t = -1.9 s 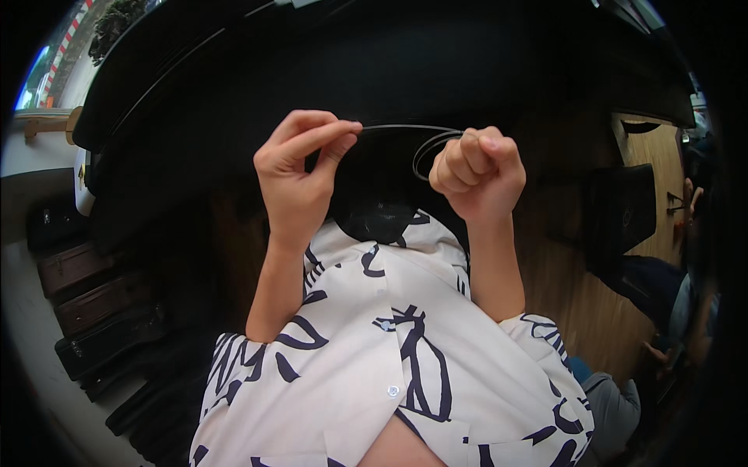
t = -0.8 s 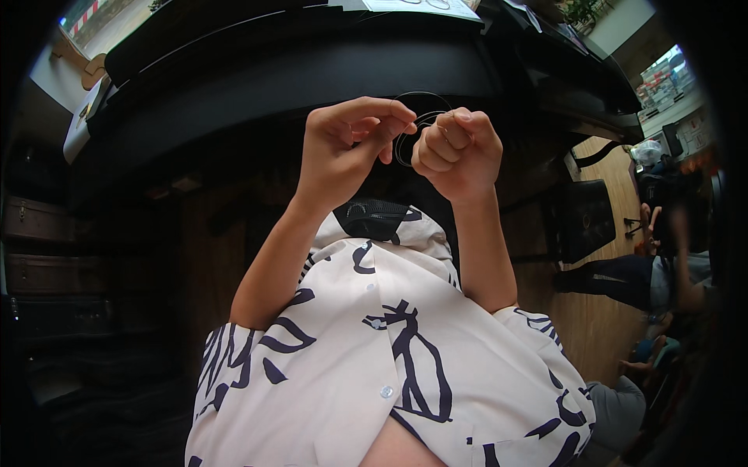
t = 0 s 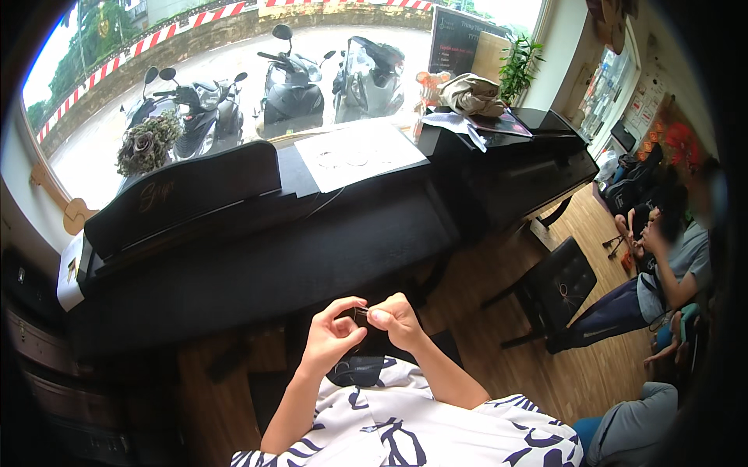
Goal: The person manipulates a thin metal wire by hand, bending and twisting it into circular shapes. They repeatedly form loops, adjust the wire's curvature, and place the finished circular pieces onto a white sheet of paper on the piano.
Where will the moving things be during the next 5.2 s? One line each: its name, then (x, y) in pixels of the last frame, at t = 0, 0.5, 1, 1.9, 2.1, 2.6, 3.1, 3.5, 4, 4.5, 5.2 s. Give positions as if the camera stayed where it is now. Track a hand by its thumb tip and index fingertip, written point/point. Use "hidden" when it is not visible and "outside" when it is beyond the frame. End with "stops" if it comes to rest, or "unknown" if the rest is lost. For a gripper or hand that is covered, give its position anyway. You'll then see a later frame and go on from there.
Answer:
thin metal wire: (362, 314) (349, 299) (347, 276) (359, 269) (364, 269) (355, 283) (350, 282) (340, 287) (343, 284) (347, 280) (339, 294)
left hand: (368, 333)/(366, 308) (319, 310)/(315, 303) (323, 285)/(321, 278) (359, 298)/(356, 275) (341, 291)/(340, 279) (332, 313)/(338, 301) (325, 303)/(327, 296) (310, 288)/(314, 283) (331, 286)/(342, 293) (348, 306)/(341, 279) (325, 294)/(328, 298)
right hand: (372, 313)/(388, 325) (375, 288)/(391, 303) (374, 260)/(387, 281) (378, 263)/(392, 285) (391, 255)/(404, 277) (375, 262)/(392, 282) (373, 260)/(389, 282) (363, 265)/(381, 286) (365, 268)/(382, 289) (366, 266)/(381, 290) (353, 279)/(348, 289)

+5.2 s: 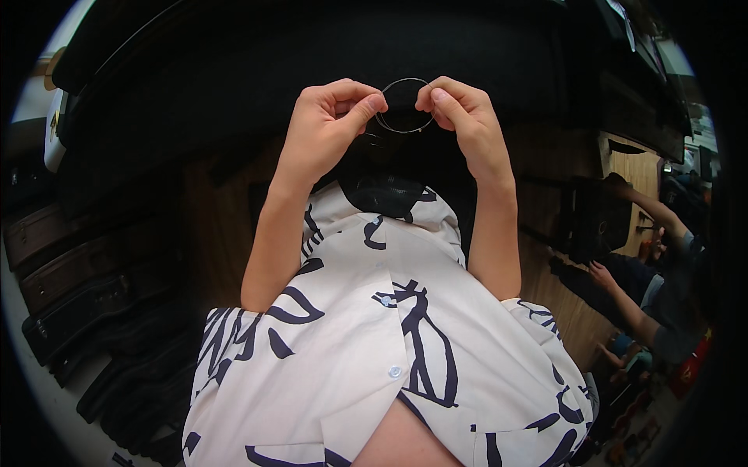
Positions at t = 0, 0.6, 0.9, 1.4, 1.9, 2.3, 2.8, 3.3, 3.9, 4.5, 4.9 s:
thin metal wire: (404, 106) (432, 123) (425, 118) (446, 112) (446, 103) (457, 108) (461, 111) (450, 108) (462, 111) (494, 37) outside
left hand: (384, 101)/(386, 106) (400, 104)/(411, 97) (410, 100)/(416, 90) (430, 99)/(442, 106) (429, 105)/(428, 97) (427, 101)/(429, 94) (443, 103)/(446, 99) (433, 105)/(432, 95) (434, 111)/(440, 104) (401, 56)/(406, 49) (403, 45)/(408, 41)
right hand: (433, 93)/(419, 103) (451, 103)/(441, 104) (448, 98)/(438, 97) (456, 86)/(447, 85) (465, 87)/(457, 87) (475, 94)/(470, 94) (488, 99)/(479, 105) (475, 103)/(469, 112) (492, 102)/(485, 110) (522, 42)/(517, 41) outside

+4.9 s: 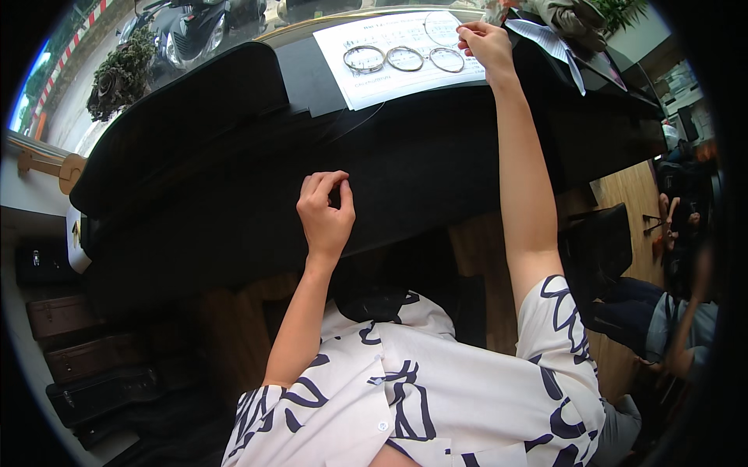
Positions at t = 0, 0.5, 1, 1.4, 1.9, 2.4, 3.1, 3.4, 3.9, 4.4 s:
thin metal wire: (360, 124) (360, 124) (341, 134) (336, 138) (372, 131) (327, 162) (341, 216) (344, 222) (414, 174) (513, 264)
left hand: (343, 181)/(347, 176) (328, 176)/(330, 169) (339, 152)/(337, 149) (335, 153)/(335, 153) (311, 165)/(318, 176) (198, 194)/(208, 202) (153, 238)/(156, 242) (137, 249)/(140, 253) (369, 240)/(384, 252) (447, 264)/(456, 259)
right hand: (459, 29)/(456, 29) (425, 73)/(419, 80) (345, 113)/(340, 110) (340, 92)/(330, 105) (462, 51)/(448, 66) (557, 88)/(547, 119) (540, 165)/(540, 194) (532, 180)/(530, 204) (513, 261)/(515, 271) (496, 256)/(473, 277)

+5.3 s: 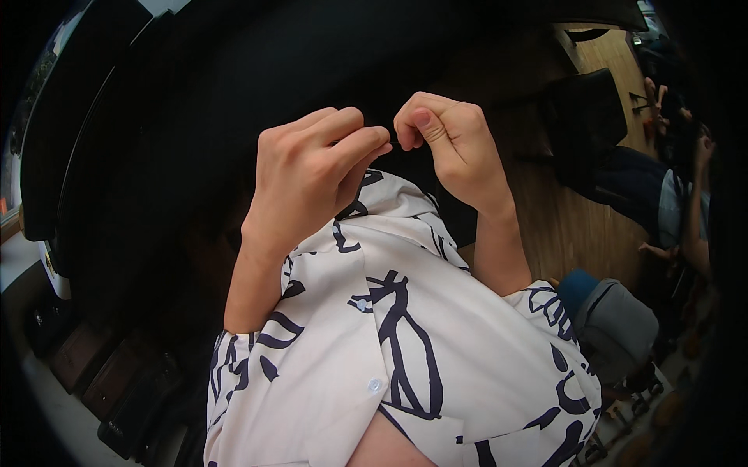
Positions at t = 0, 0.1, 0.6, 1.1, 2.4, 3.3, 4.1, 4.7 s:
thin metal wire: (394, 140) (391, 155) (403, 192) (389, 169) (407, 145) (425, 201) (383, 167) (362, 198)
left hand: (378, 144)/(378, 139) (378, 153)/(380, 146) (384, 167)/(388, 154) (358, 187)/(369, 177) (355, 193)/(369, 187) (391, 186)/(391, 157) (366, 207)/(364, 205) (342, 194)/(353, 190)
right hand: (412, 105)/(410, 136) (398, 127)/(400, 158) (383, 257)/(391, 272) (378, 126)/(367, 122) (378, 163)/(406, 178) (420, 286)/(363, 294) (361, 191)/(379, 204) (366, 220)/(402, 221)

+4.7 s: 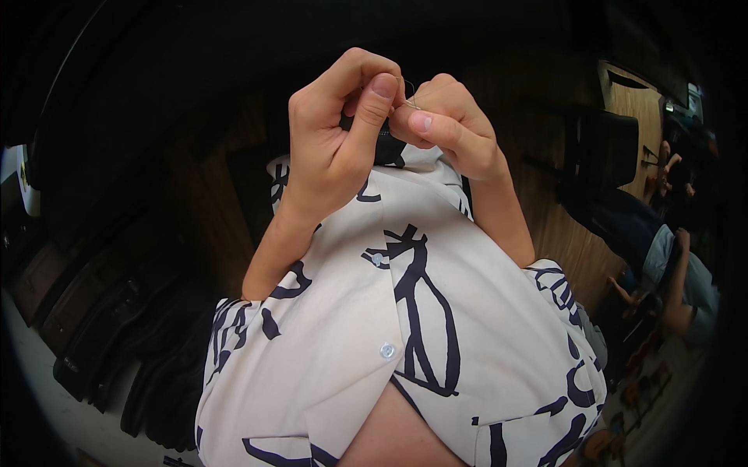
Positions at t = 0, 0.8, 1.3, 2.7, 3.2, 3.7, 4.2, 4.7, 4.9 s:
thin metal wire: (411, 100) (424, 109) (396, 68) (408, 59) (403, 59) (417, 57) (429, 43) (413, 52) (400, 46)
left hand: (394, 85)/(402, 90) (406, 70)/(409, 98) (377, 48)/(387, 55) (402, 67)/(402, 56) (394, 56)/(401, 42) (400, 62)/(410, 44) (411, 49)/(428, 39) (397, 54)/(411, 43) (403, 57)/(398, 51)
right hand: (413, 123)/(440, 147) (435, 84)/(440, 112) (419, 58)/(412, 75) (417, 49)/(416, 62) (407, 51)/(409, 77) (436, 47)/(430, 87) (423, 52)/(423, 29) (409, 55)/(405, 74) (411, 40)/(406, 72)

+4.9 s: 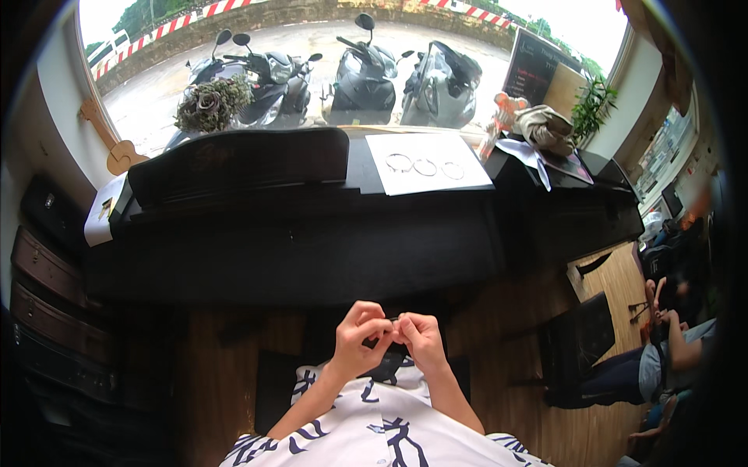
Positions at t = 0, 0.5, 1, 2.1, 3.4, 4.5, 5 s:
thin metal wire: (394, 322) (394, 307) (385, 306) (401, 295) (401, 301) (397, 306) (392, 315)
left hand: (395, 329)/(392, 326) (394, 313)/(392, 309) (385, 294)/(377, 298) (397, 294)/(398, 312) (402, 310)/(395, 310) (393, 303)/(387, 305) (394, 302)/(390, 305)
right hand: (401, 318)/(396, 337) (401, 300)/(394, 311) (387, 307)/(383, 308) (406, 283)/(398, 291) (400, 296)/(405, 295) (399, 311)/(401, 301) (396, 309)/(396, 315)

